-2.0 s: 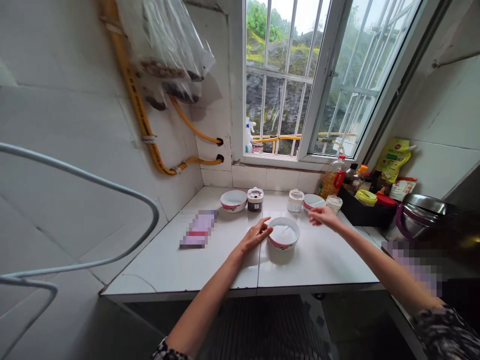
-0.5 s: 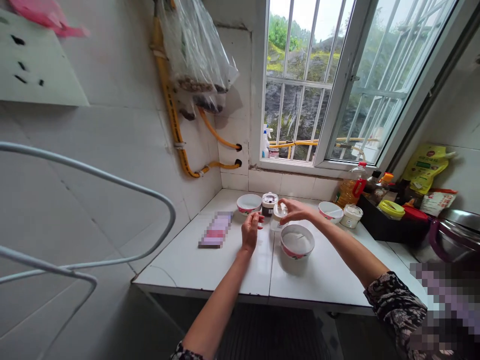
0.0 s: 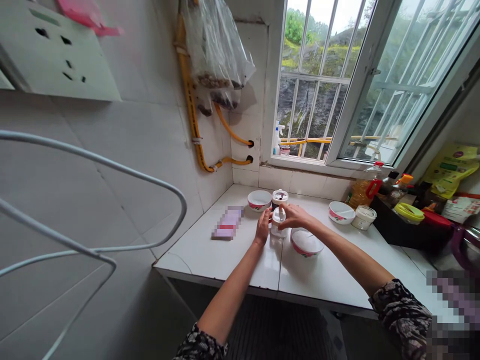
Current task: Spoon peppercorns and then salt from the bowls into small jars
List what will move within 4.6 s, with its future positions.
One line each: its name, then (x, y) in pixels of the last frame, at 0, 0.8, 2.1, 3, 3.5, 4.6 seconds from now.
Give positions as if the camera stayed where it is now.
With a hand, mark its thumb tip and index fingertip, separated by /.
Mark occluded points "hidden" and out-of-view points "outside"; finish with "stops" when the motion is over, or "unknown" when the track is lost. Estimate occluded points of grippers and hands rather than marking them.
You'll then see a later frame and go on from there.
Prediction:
small white plastic spoon: (309, 238) (309, 238) (309, 238) (311, 235) (308, 235) (312, 228)
left hand: (267, 207)/(273, 207) (270, 208)/(275, 208) (287, 232)/(270, 205) (282, 233)/(268, 203) (257, 241)/(252, 249) (288, 260)/(291, 249)
right hand: (278, 229)/(278, 213) (282, 190)/(287, 207) (313, 201)/(311, 211) (311, 235)/(311, 232) (308, 233)/(310, 236) (321, 219)/(318, 226)

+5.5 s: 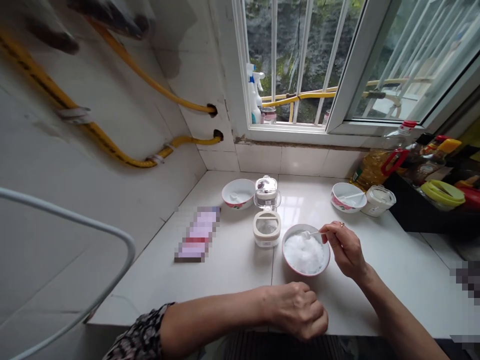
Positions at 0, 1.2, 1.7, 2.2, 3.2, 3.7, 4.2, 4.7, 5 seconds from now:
small white plastic spoon: (313, 234) (311, 239) (309, 236) (312, 233) (316, 230) (309, 226) (278, 225) (300, 221) (291, 220)
left hand: (318, 311)/(312, 311) (310, 283)/(318, 272) stops
right hand: (329, 232)/(320, 234) (325, 237)/(316, 238) (329, 236)/(318, 236) (326, 222)/(321, 226) (328, 221)/(324, 226) (322, 214)/(319, 219) (298, 225)/(286, 224) (315, 216)/(311, 217) (308, 217)/(303, 218)

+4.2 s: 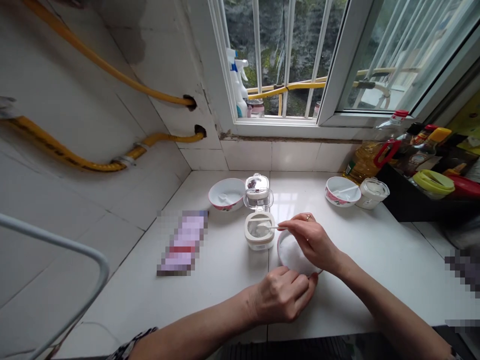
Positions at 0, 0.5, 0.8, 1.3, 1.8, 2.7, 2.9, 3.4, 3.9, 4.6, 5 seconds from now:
small white plastic spoon: (272, 227) (295, 222) (286, 220) (263, 224) (266, 221) (305, 233) (306, 234) (306, 231) stops
right hand: (293, 226)/(280, 226) (311, 216)/(307, 217) (304, 217)/(298, 219) (276, 217)/(267, 225) (279, 217)/(272, 229) (318, 224)/(315, 230) (315, 224)/(312, 230) (316, 217)/(316, 222) stops

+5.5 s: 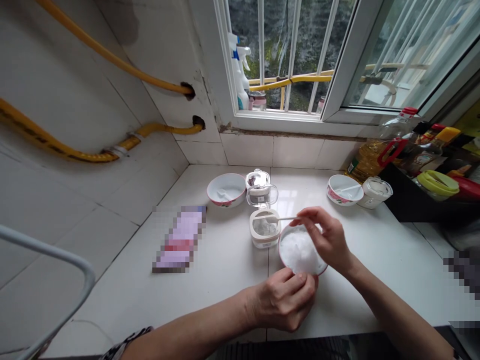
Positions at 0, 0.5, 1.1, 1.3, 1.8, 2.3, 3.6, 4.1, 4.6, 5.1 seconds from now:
small white plastic spoon: (281, 219) (311, 223) (313, 228) (310, 228) (294, 216) (296, 218) (307, 229) (290, 213) (305, 217) (306, 230)
right hand: (301, 217)/(297, 219) (326, 213)/(323, 216) (324, 215)/(324, 221) (323, 216)/(322, 220) (313, 209)/(311, 211) (315, 214)/(313, 216) (320, 219)/(318, 223) (310, 211)/(308, 212) (323, 214)/(322, 215) (318, 222)/(317, 229)

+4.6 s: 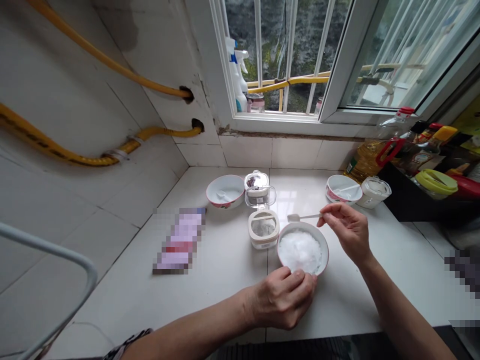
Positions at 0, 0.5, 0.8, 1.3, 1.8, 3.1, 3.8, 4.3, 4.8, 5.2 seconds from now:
small white plastic spoon: (303, 217) (305, 231) (307, 230) (296, 218) (283, 219) (308, 226) (293, 217) (303, 227) (305, 227) (280, 216)
right hand: (321, 214)/(319, 215) (316, 223)/(315, 229) (320, 220)/(319, 223) (314, 212)/(312, 213) (304, 219)/(300, 220) (321, 214)/(320, 216) (314, 214)/(310, 215) (314, 220)/(311, 227) (319, 215)/(318, 218) (299, 217)/(296, 217)

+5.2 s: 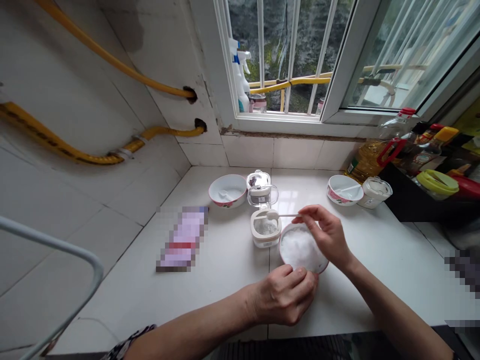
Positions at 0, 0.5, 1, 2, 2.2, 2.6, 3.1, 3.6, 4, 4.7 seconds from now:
small white plastic spoon: (282, 215) (308, 223) (307, 226) (301, 218) (311, 224) (305, 226) (307, 223) (277, 223) (306, 228) (310, 225)
right hand: (301, 216)/(298, 216) (323, 215)/(319, 220) (321, 216)/(318, 220) (321, 217)/(314, 219) (325, 217)/(321, 223) (318, 218)/(314, 225) (319, 212)/(318, 215) (302, 225)/(291, 228) (321, 219)/(317, 226) (321, 212)/(320, 215)

